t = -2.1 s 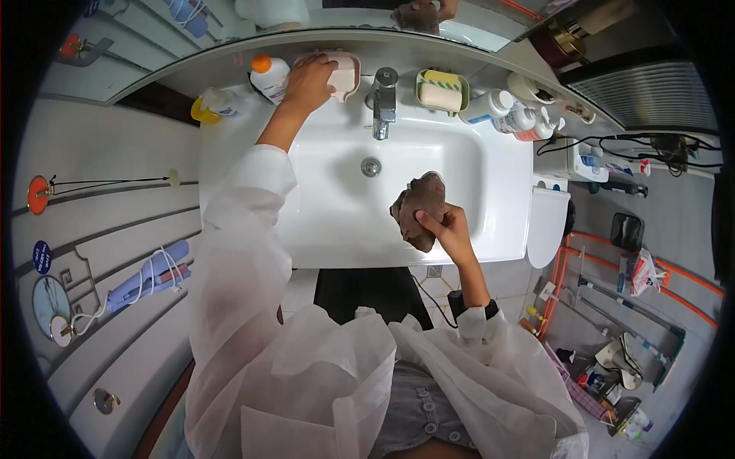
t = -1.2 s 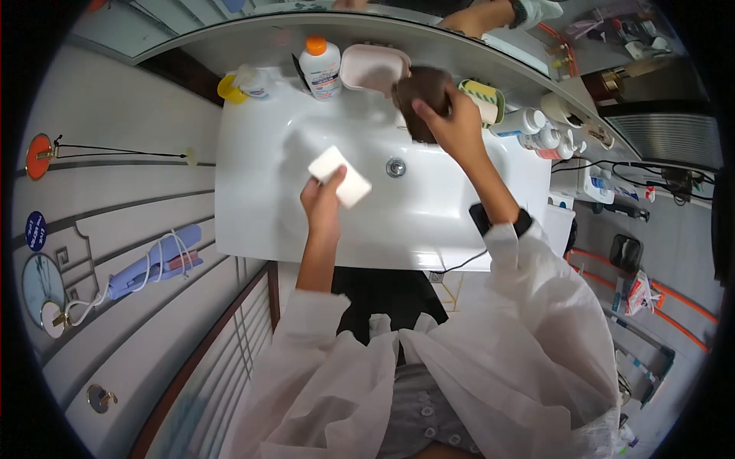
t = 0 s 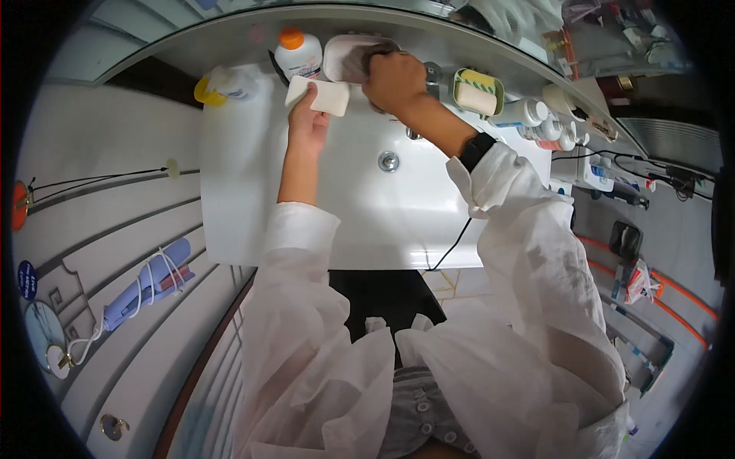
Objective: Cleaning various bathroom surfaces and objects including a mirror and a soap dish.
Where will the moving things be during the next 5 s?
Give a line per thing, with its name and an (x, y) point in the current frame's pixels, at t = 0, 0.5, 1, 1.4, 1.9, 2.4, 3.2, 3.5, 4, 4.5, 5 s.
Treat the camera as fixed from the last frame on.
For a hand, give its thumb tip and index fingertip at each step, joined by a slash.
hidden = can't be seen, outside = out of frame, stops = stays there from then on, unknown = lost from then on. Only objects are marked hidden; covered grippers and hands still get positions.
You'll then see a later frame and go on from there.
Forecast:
brown cloth: (366, 62) (374, 43) (384, 81) (351, 58) (409, 71) (367, 94) (432, 213) (440, 218) (450, 223) (480, 243) (476, 233)
white soap bar: (318, 95) (320, 98) (323, 95) (325, 93) (320, 97) (319, 96) (349, 58) (362, 56) (371, 64) stops
left hand: (312, 83)/(313, 81) (317, 84)/(318, 81) (322, 82)/(323, 76) (323, 80)/(323, 76) (316, 84)/(317, 79) (319, 83)/(317, 73) (353, 54)/(352, 46) (355, 57)/(351, 55) (466, 108)/(461, 97) (465, 106)/(473, 87) (468, 108)/(470, 95)
right hand: (376, 83)/(381, 74) (376, 63)/(382, 55) (384, 54)/(395, 49) (366, 76)/(359, 68) (406, 99)/(402, 83) (385, 112)/(384, 109) (449, 229)/(444, 213) (452, 235)/(447, 221) (458, 239)/(456, 228) (483, 255)/(488, 249) (481, 248)/(483, 241)

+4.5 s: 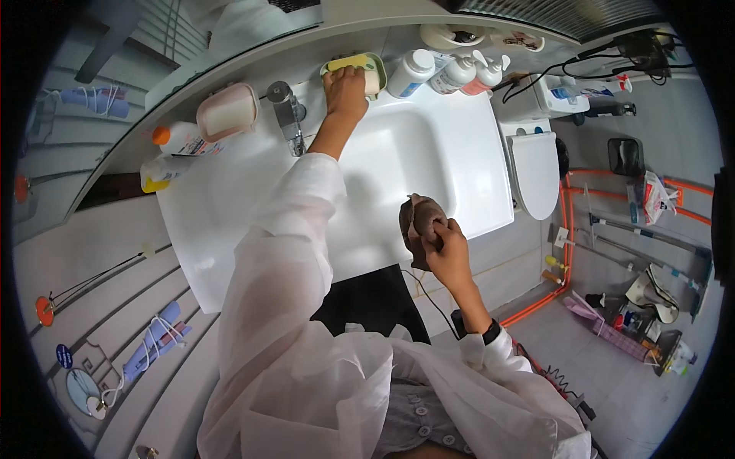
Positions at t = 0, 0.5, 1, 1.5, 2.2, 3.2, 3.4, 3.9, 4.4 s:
brown cloth: (419, 226) (409, 218) (419, 151) (337, 87) (341, 89) (375, 79) (379, 58) (362, 82) (348, 75)
cream soap bar: (364, 83) (363, 83) (325, 190) (318, 213) (305, 223) (297, 237) (299, 241) (311, 234) (300, 244)
small yellow soap bar: (349, 62) (349, 62) (349, 62) (349, 62) (349, 62) (349, 62) (349, 62) (338, 79) hidden
left hand: (361, 93)/(360, 71) (363, 95)/(361, 80) (338, 193)/(323, 184) (327, 217)/(315, 208) (314, 227)/(302, 219) (308, 241)/(298, 234) (310, 245)/(299, 240) (321, 238)/(309, 231) (311, 245)/(300, 240)
right hand: (427, 238)/(431, 230) (421, 232)/(420, 223) (424, 162)/(428, 150) (354, 96)/(355, 96) (361, 94)/(363, 92) (381, 91)/(383, 80) (375, 76)/(378, 68) (373, 93)/(375, 85) (349, 76)/(357, 71)

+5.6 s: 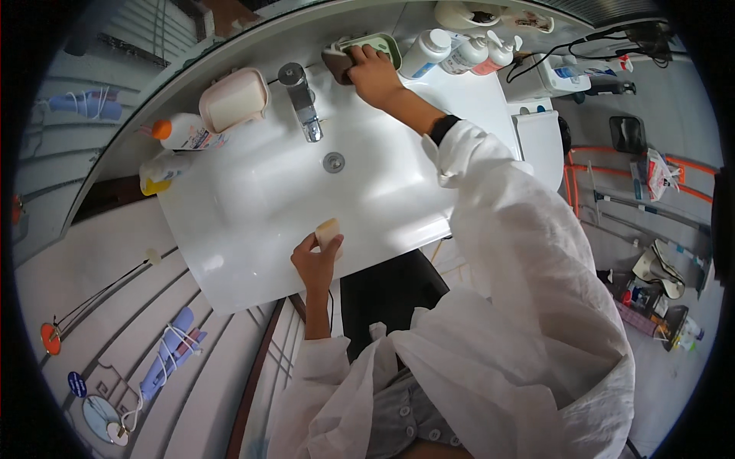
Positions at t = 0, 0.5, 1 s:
brown cloth: (339, 64) (413, 96) (456, 126)
cream soap bar: (327, 234) (340, 209) (363, 69)
left hand: (339, 237)/(327, 233) (353, 206)/(343, 199) (360, 57)/(353, 67)
right hand: (359, 80)/(358, 77) (424, 99)/(416, 86) (469, 132)/(460, 114)

